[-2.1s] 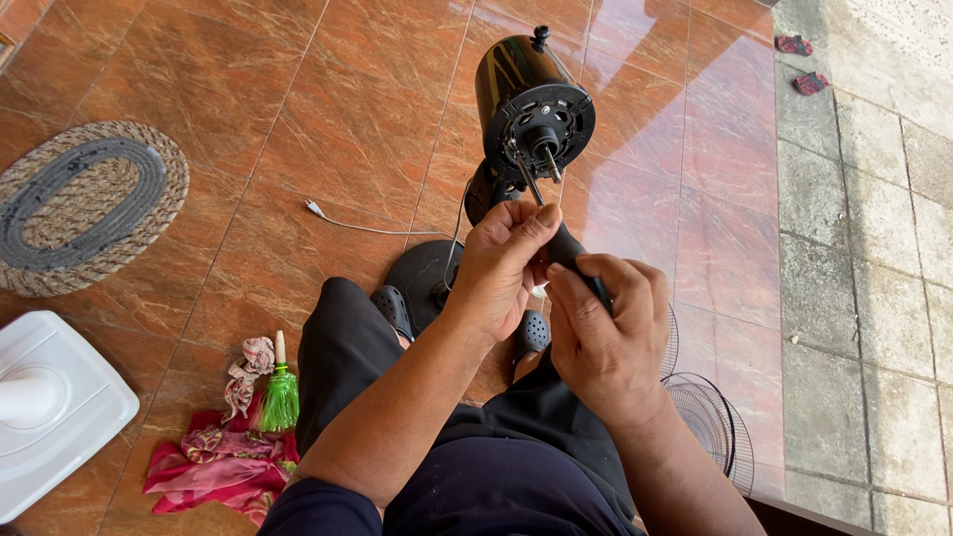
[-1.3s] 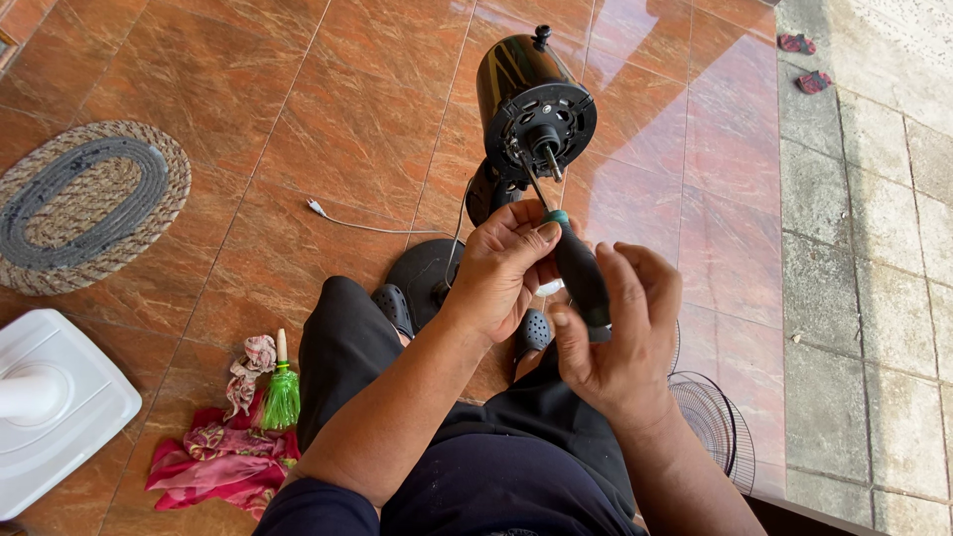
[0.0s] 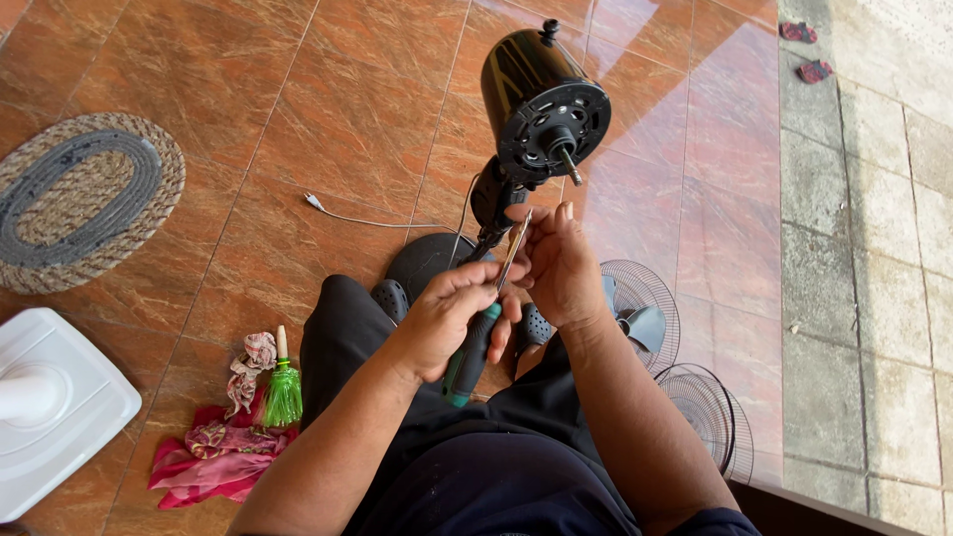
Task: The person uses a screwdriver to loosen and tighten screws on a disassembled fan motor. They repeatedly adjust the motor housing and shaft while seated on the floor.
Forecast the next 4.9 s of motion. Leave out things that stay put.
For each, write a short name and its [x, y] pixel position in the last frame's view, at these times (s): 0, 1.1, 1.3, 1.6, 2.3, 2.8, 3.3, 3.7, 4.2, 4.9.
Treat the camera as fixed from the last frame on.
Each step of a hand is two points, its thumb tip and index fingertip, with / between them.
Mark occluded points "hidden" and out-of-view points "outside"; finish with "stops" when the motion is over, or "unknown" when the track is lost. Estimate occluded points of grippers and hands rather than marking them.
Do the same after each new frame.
screwdriver with black and green handle: [488, 313] [544, 371] [541, 391] [532, 413] [575, 384] [594, 327] [607, 227] [580, 200] [567, 178] [568, 174]
black pedestal fan with bare motor head: [543, 107] [543, 107] [543, 107] [543, 107] [543, 107] [543, 107] [543, 107] [492, 63] [496, 62] [500, 59]
small silver screw: [530, 214] hidden hidden hidden [584, 362] hidden hidden hidden hidden hidden
left hand: [490, 284]/[523, 271] [551, 361]/[560, 363] [546, 385]/[554, 386] [530, 407]/[542, 413] [584, 372]/[583, 389] [599, 296]/[603, 307] [420, 72]/[403, 12] [479, 83]/outside [485, 90]/outside [485, 87]/outside
right hand: [564, 207]/[517, 213] [604, 387]/[589, 383] [582, 389]/[558, 380] [574, 384]/[549, 374] [549, 400]/[538, 400] [590, 378]/[611, 331] [627, 300]/[637, 257] [608, 263]/[614, 228] [592, 240]/[598, 208] [603, 233]/[606, 202]

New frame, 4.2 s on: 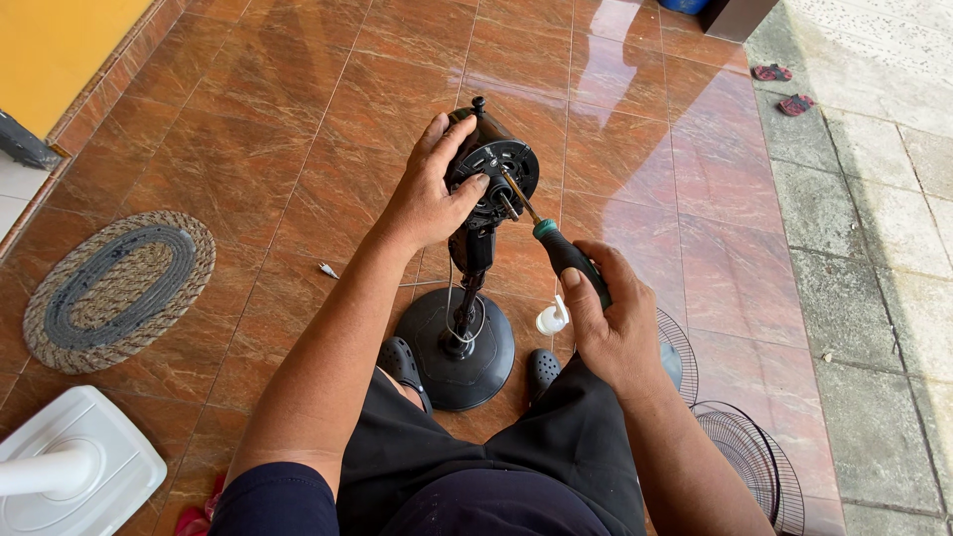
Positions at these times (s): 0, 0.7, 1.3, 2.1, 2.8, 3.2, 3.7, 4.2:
screwdriver with black and green handle: [546, 232] [546, 229] [548, 229] [539, 209] [545, 207] [554, 203] stops
left hand: [485, 181]/[471, 117] [485, 178]/[472, 117] [487, 181]/[471, 120] [493, 174]/[475, 116] [540, 191]/[555, 221] [530, 192]/[560, 193] [543, 196]/[559, 201] [540, 200]/[556, 199]
right hand: [569, 271]/[574, 249] [575, 265]/[579, 244] [591, 255]/[568, 249] [545, 243]/[572, 203] [554, 257]/[540, 229] [582, 256]/[609, 233] [573, 265]/[611, 224] [580, 259]/[617, 218]

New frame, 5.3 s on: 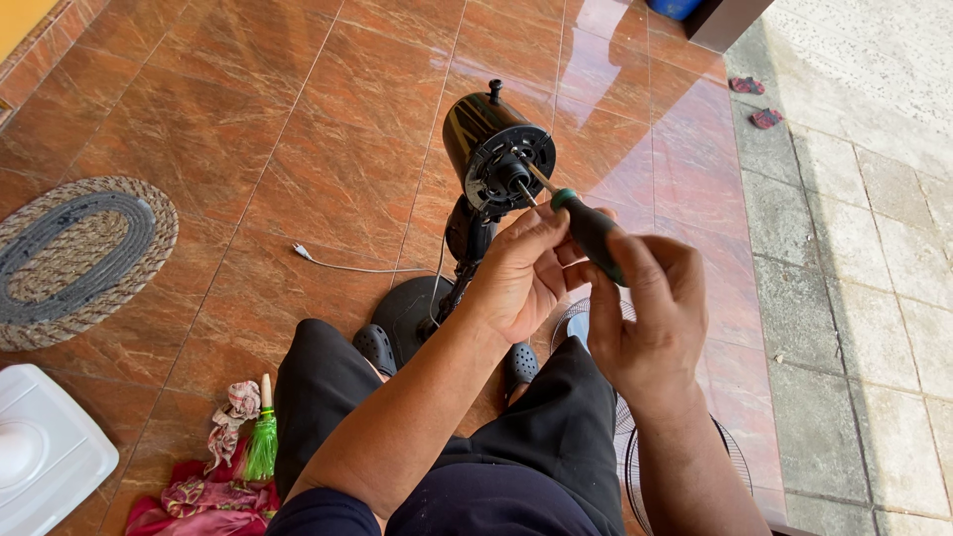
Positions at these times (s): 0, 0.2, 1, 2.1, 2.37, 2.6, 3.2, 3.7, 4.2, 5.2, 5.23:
screwdriver with black and green handle: [570, 207] [568, 210] [573, 211] [570, 213] [564, 221] [563, 221] [532, 249] [532, 252] [455, 252] [473, 308] [478, 317]
small silver screw: [518, 153] [518, 153] [518, 153] [518, 153] [518, 153] [518, 153] [518, 153] [518, 153] [582, 251] [637, 336] [636, 341]
left hand: [559, 211]/[574, 208] [567, 205]/[573, 210] [555, 208]/[573, 210] [554, 210]/[567, 212] [561, 216]/[563, 215] [548, 217]/[560, 216] [528, 238]/[551, 220] [522, 248]/[554, 228] [455, 254]/[470, 228] [481, 314]/[494, 303] [488, 323]/[499, 313]
right hand: [596, 263]/[620, 228] [596, 281]/[602, 246] [600, 269]/[632, 232] [585, 267]/[599, 247] [564, 292]/[591, 257] [573, 280]/[602, 247] [599, 230]/[596, 224] [588, 237]/[583, 233] [517, 163]/[534, 159] [649, 329]/[654, 328] [646, 337]/[649, 334]

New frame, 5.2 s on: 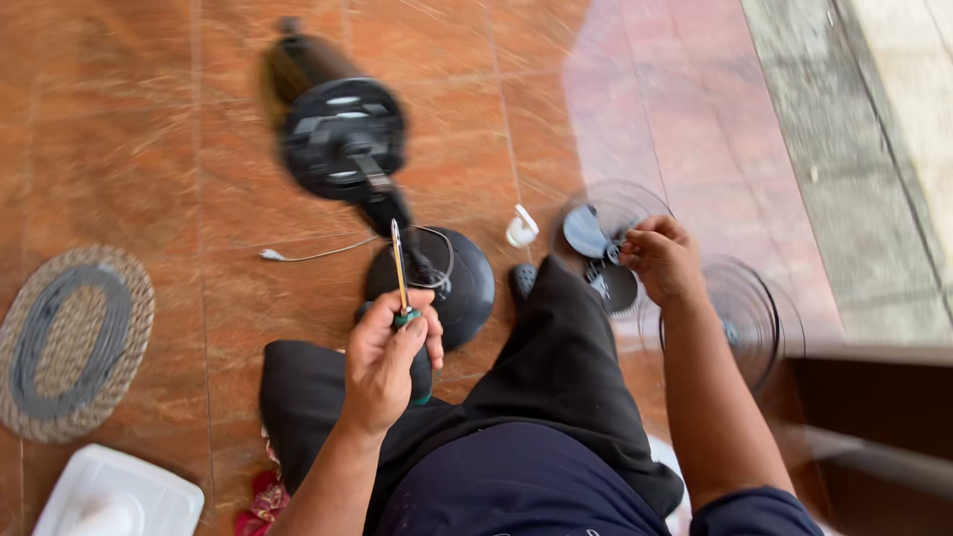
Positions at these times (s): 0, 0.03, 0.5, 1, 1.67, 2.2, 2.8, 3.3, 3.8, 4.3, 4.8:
screwdriver with black and green handle: [407, 314] [418, 319] [521, 328] [532, 355] [541, 333] [321, 384] [194, 213] [207, 245] [261, 252] stops
black pedestal fan with bare motor head: [332, 119] [332, 119] [332, 119] [332, 119] [332, 119] [332, 119] [301, 188] [318, 245] [341, 245] [351, 242] [338, 246]
small silver screw: [621, 246] [622, 247] hidden hidden [597, 268] hidden hidden hidden hidden hidden hidden
left hand: [418, 319]/[430, 298] [430, 324]/[442, 304] [535, 337]/[538, 325] [544, 363]/[546, 360] [558, 340]/[548, 349] [355, 360]/[352, 377] [268, 203]/[189, 106] [310, 288]/[288, 182] [349, 306]/[271, 146] [355, 297]/[285, 146] [347, 305]/[291, 150]
right hand: [634, 230]/[639, 228] [634, 236]/[637, 232] [599, 287]/[594, 288] [603, 308]/[595, 307] [584, 341]/[578, 342] [559, 143]/[549, 149] [255, 88]/[285, 79] [289, 163]/[289, 142] [270, 130]/[312, 131] [310, 158]/[303, 141] [283, 170]/[256, 154]

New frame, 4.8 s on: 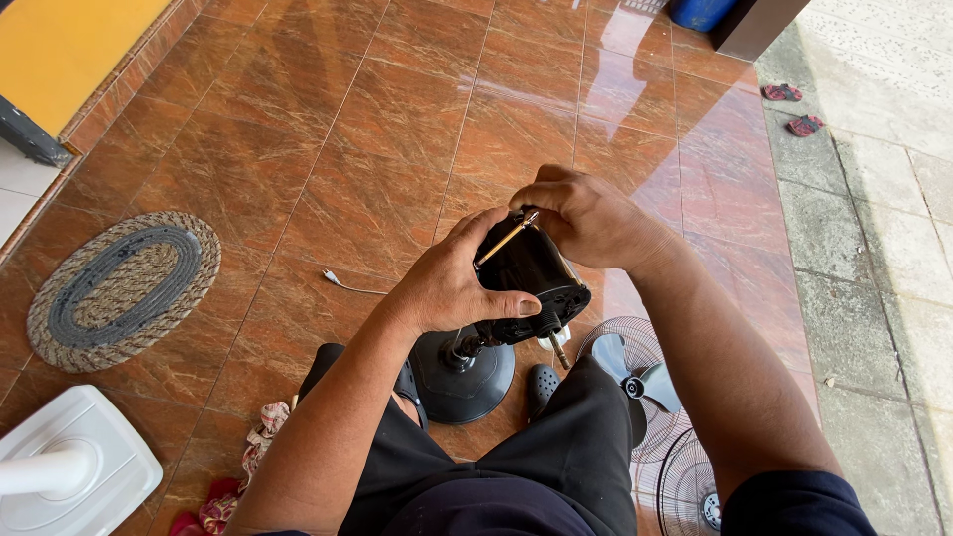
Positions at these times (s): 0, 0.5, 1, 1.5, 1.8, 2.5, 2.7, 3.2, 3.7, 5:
left hand: [531, 314]/[507, 213] [537, 312]/[506, 206] [539, 313]/[509, 206] [540, 311]/[514, 203] [538, 310]/[516, 208] [538, 308]/[510, 205] [539, 310]/[510, 204] [540, 309]/[511, 204] [545, 308]/[513, 203] [554, 306]/[515, 200]
right hand: [524, 221]/[513, 208] [524, 222]/[518, 198] [526, 221]/[538, 213] [526, 216]/[518, 200] [523, 213]/[507, 207] [528, 213]/[510, 199] [530, 215]/[539, 208] [527, 209]/[557, 215] [533, 206]/[562, 215] [538, 205]/[550, 200]

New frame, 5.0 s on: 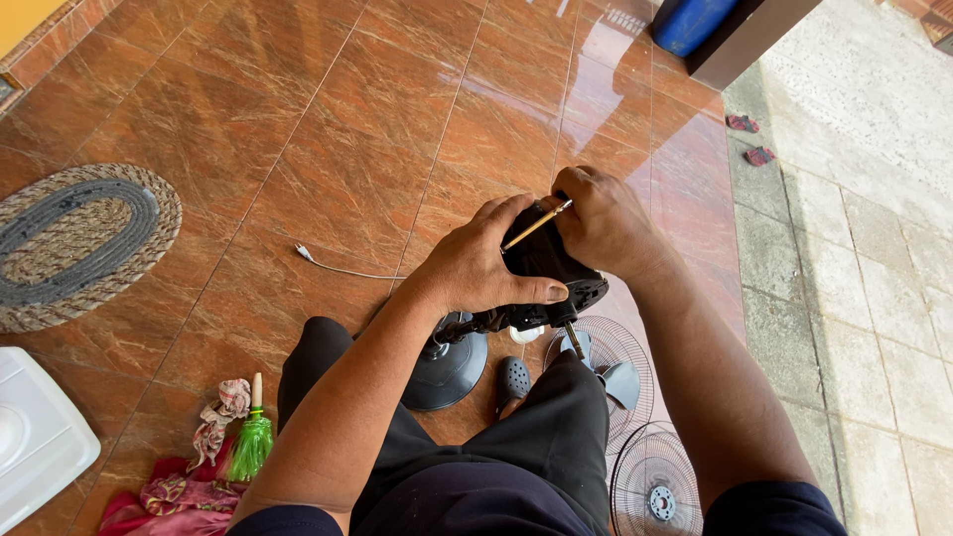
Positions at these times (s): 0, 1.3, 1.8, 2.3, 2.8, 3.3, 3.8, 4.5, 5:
screwdriver with black and green handle: [503, 249] [508, 244] [509, 244] [506, 245] [501, 249] [500, 247] [496, 247] [485, 255] [482, 255]
left hand: [562, 300]/[527, 192] [561, 293]/[536, 202] [564, 293]/[534, 195] [561, 294]/[541, 204] [557, 295]/[533, 211] [555, 293]/[527, 206] [551, 292]/[521, 203] [536, 300]/[503, 189] [533, 297]/[500, 187]
right hand: [551, 200]/[562, 196] [558, 201]/[553, 183] [549, 195]/[572, 191] [558, 199]/[558, 184] [547, 196]/[554, 187] [553, 208]/[549, 191] [556, 204]/[547, 173] [599, 268]/[574, 239] [585, 280]/[575, 274]

